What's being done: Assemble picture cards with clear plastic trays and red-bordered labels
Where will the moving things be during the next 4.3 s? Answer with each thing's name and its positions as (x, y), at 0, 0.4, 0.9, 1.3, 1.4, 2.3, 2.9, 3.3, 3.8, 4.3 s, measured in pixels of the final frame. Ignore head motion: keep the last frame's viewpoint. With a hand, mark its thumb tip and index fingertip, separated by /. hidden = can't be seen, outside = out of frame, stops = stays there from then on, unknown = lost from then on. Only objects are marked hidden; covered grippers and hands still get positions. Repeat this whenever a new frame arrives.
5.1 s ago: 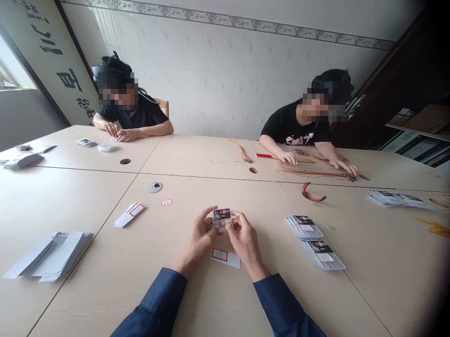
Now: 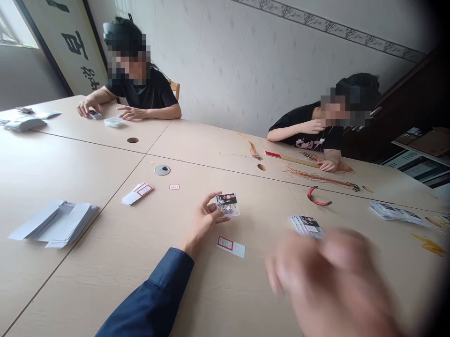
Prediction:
clear plastic tray with picture card: (227, 204) (232, 206) (234, 209) stops
left hand: (227, 211)/(222, 193) (235, 212)/(230, 197) (238, 214)/(234, 199) (238, 215)/(234, 200) (239, 215)/(234, 200) (236, 214)/(231, 200) stops
right hand: (281, 241)/(276, 230) (234, 211)/(236, 207) (233, 212)/(237, 209) (233, 213)/(236, 211) (233, 214)/(236, 211) (232, 216)/(232, 215) stops

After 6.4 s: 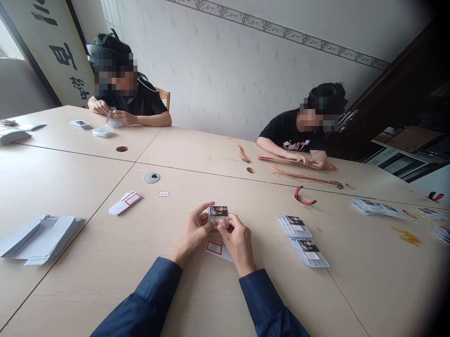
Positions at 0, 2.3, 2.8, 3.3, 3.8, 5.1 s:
clear plastic tray with picture card: (219, 215) (212, 212) (210, 209) (210, 209) (220, 211) (212, 210)
left hand: (221, 220)/(216, 204) (210, 215)/(208, 202) (198, 202)/(204, 200) (196, 200)/(203, 198) (202, 202)/(211, 206) (220, 216)/(218, 204)

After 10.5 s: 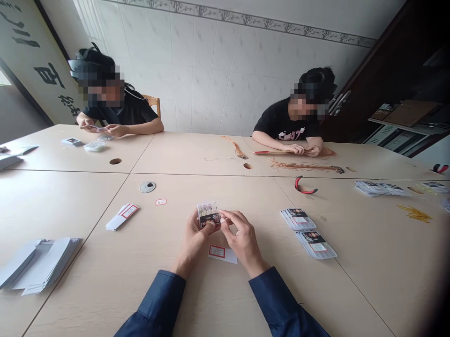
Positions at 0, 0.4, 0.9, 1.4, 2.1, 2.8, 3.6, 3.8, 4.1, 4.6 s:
right hand: (225, 220)/(218, 213) (225, 218)/(223, 218) (225, 222)/(224, 224) (225, 220)/(222, 215) (226, 219)/(223, 219) (222, 223)/(221, 225) (222, 222)/(221, 220) (222, 222)/(221, 225) (219, 225)/(220, 230) (220, 219)/(221, 222)

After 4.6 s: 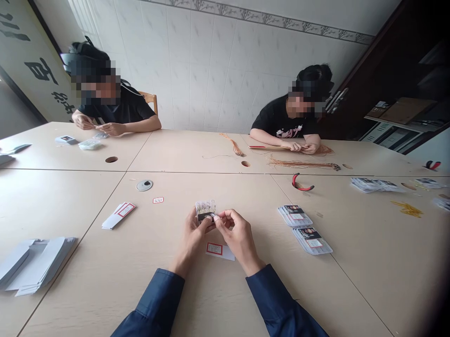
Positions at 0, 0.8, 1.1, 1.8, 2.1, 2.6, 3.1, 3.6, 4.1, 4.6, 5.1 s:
clear plastic tray with picture card: (205, 213) (207, 214) (208, 214) (210, 216) (210, 216) (210, 216) (210, 217) (210, 218) (213, 215) (216, 208) (214, 216)
right hand: (217, 217)/(219, 219) (219, 216)/(219, 222) (221, 214)/(222, 224) (218, 217)/(221, 220) (218, 217)/(221, 220) (223, 214)/(224, 217) (222, 213)/(221, 220) (223, 211)/(220, 217) (225, 209)/(219, 213) (225, 210)/(221, 210) (224, 211)/(222, 211)

